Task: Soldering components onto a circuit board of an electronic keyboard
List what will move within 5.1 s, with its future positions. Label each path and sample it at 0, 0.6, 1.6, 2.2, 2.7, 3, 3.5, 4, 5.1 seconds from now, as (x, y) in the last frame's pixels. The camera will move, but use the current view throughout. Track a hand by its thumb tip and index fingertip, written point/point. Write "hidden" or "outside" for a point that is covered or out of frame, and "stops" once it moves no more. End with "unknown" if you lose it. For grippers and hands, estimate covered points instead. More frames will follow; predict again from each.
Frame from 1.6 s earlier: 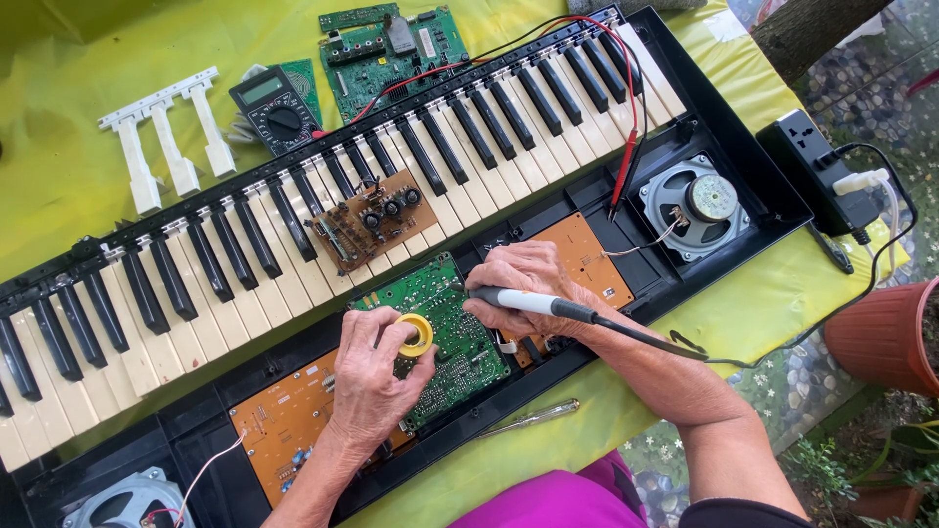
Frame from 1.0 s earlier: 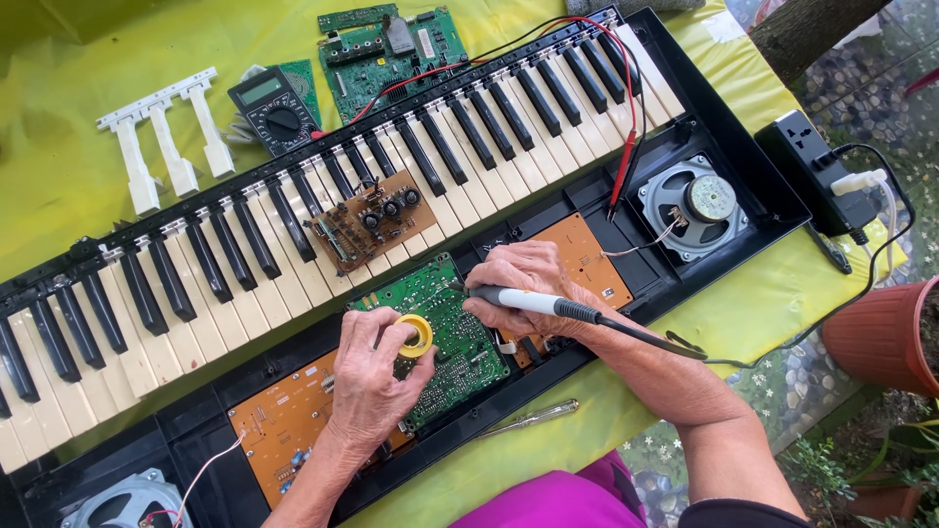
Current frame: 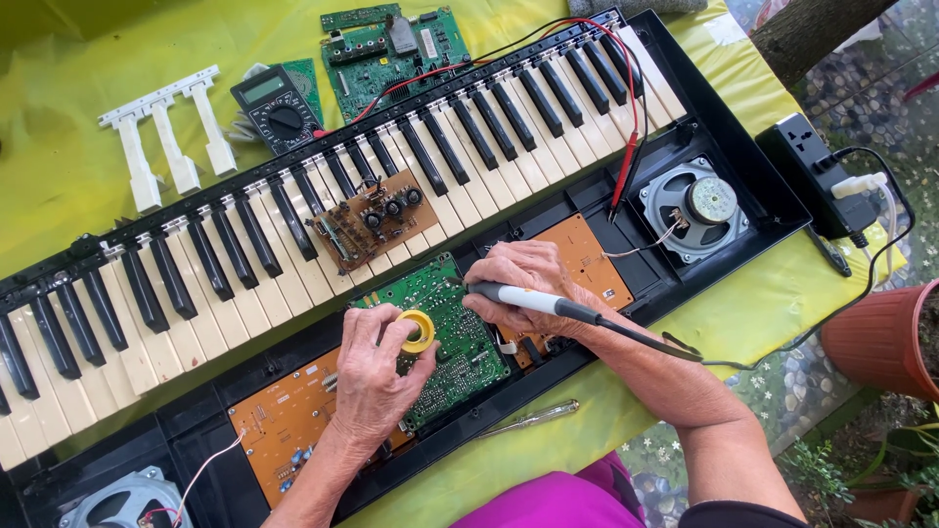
left hand: (432, 336)/(413, 328) (431, 333)/(412, 326) (415, 333)/(400, 327) (413, 333)/(398, 328) (409, 339)/(395, 338) (406, 340)/(395, 329) stops

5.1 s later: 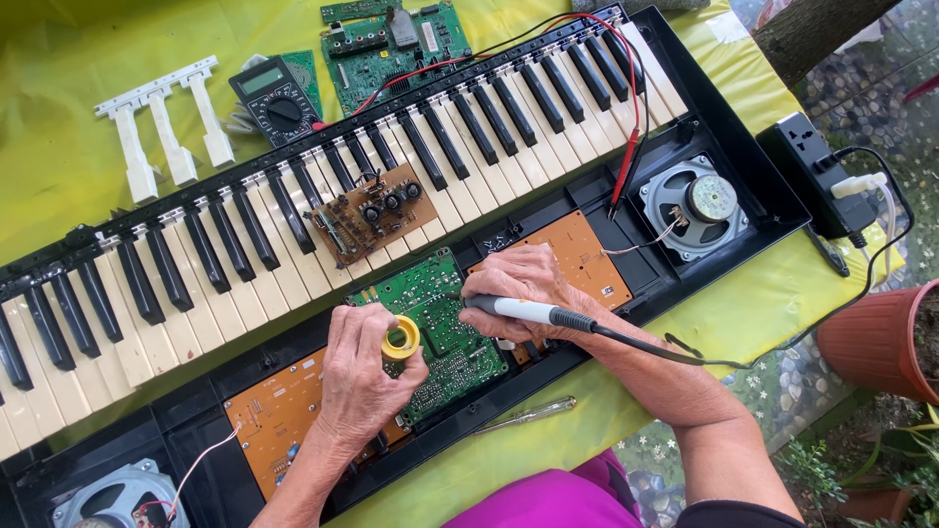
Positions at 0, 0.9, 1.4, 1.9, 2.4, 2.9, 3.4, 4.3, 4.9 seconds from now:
solder wire tube with yellow cap: (399, 336) (399, 339) (391, 338) (388, 342) (385, 341) (385, 343) (380, 342) stops
left hand: (406, 337)/(395, 324) (407, 341)/(394, 326) (402, 344)/(385, 330) (397, 348)/(384, 333) (394, 349)/(379, 333) (394, 352)/(381, 333) (389, 353)/(376, 334) stops
right hand: (460, 310)/(470, 296) (459, 312)/(469, 297) (456, 315)/(455, 299) (449, 318)/(448, 302) (446, 321)/(446, 303) (446, 322)/(446, 307) stops

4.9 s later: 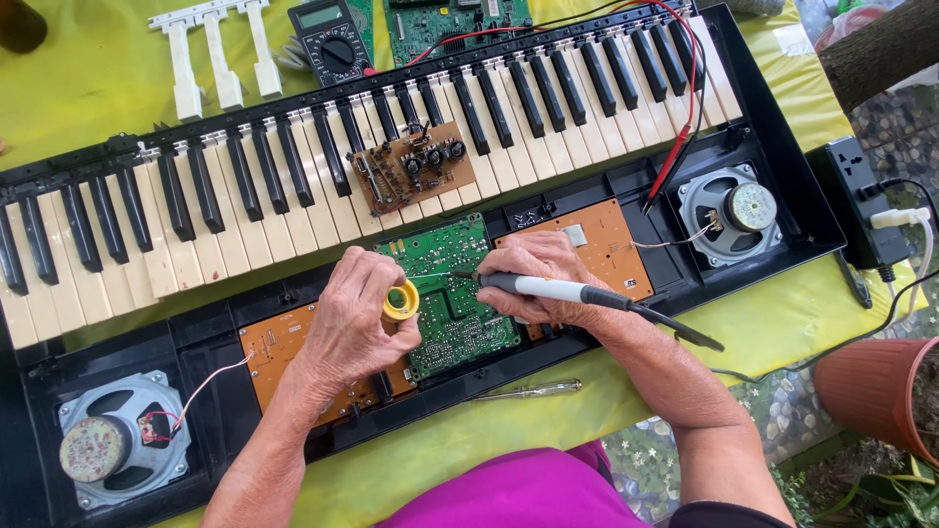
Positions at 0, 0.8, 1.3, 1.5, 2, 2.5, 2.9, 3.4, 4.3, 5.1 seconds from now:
white and grey soldering iron: (547, 287) (542, 290) (550, 292) (545, 291) (544, 289) (543, 291) (545, 292) (549, 290) (569, 324) (576, 314)
solder wire tube with yellow cap: (399, 299) (400, 300) (400, 301) (402, 303) (402, 303) (402, 304) (403, 302) (407, 304) (411, 334) (437, 331)
left hand: (406, 312)/(400, 288) (407, 312)/(401, 289) (408, 312)/(402, 291) (409, 314)/(403, 293) (409, 313)/(403, 292) (410, 313)/(404, 291) (409, 314)/(406, 292) (415, 311)/(407, 291) (422, 340)/(411, 315) (448, 332)/(433, 313)
right hand: (476, 286)/(478, 271) (475, 289)/(473, 272) (481, 293)/(480, 278) (477, 290)/(478, 277) (477, 289)/(478, 275) (476, 291)/(477, 277) (479, 291)/(480, 278) (482, 290)/(483, 275) (495, 325)/(500, 295) (505, 314)/(511, 287)

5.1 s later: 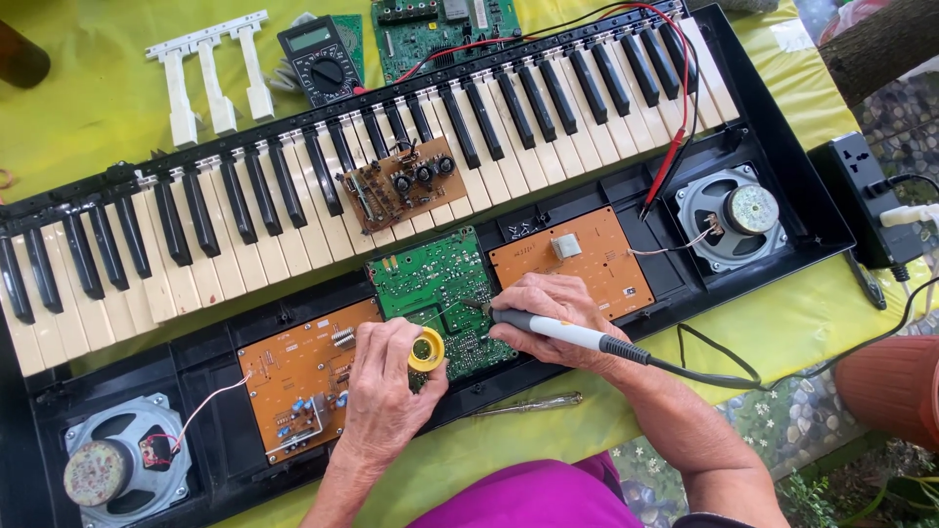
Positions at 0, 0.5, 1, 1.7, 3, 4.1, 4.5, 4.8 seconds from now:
solder wire tube with yellow cap: (424, 349) (420, 350) (414, 353) (412, 354) (414, 363) (415, 367) stops
left hand: (436, 350)/(419, 331) (433, 350)/(415, 332) (425, 353)/(410, 334) (424, 353)/(408, 336) (420, 359)/(410, 345) (424, 364)/(409, 352) stops
right hand: (490, 332)/(495, 304) (489, 336)/(496, 307) (486, 338)/(490, 308) (483, 341)/(488, 308) (487, 350)/(490, 319) (492, 353)/(492, 324) stops

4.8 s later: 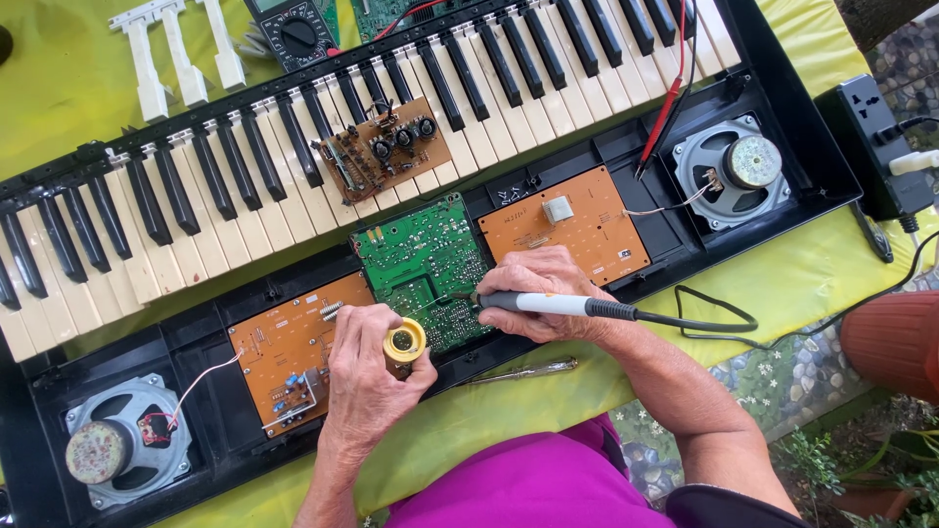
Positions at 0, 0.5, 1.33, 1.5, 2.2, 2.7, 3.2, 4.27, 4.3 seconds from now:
white and grey soldering iron: (549, 304) (555, 295) (558, 292) stops
solder wire tube with yellow cap: (405, 340) (408, 333) (417, 329) (419, 329) (426, 327) (428, 330) (428, 332) (438, 327) (439, 329)
left hand: (413, 339)/(398, 325) (419, 328)/(401, 318) (430, 331)/(410, 313) (432, 331)/(414, 313) (435, 326)/(420, 311) (436, 328)/(423, 313) (436, 332)/(424, 315) (448, 326)/(435, 310) (448, 326)/(434, 310)
right hand: (481, 318)/(483, 290) (484, 310)/(486, 281) (482, 298)/(488, 277) (483, 297)/(489, 278) (495, 293)/(502, 271) (492, 297)/(503, 277) (493, 298)/(502, 278) (501, 290)/(508, 276) (501, 289)/(508, 276)

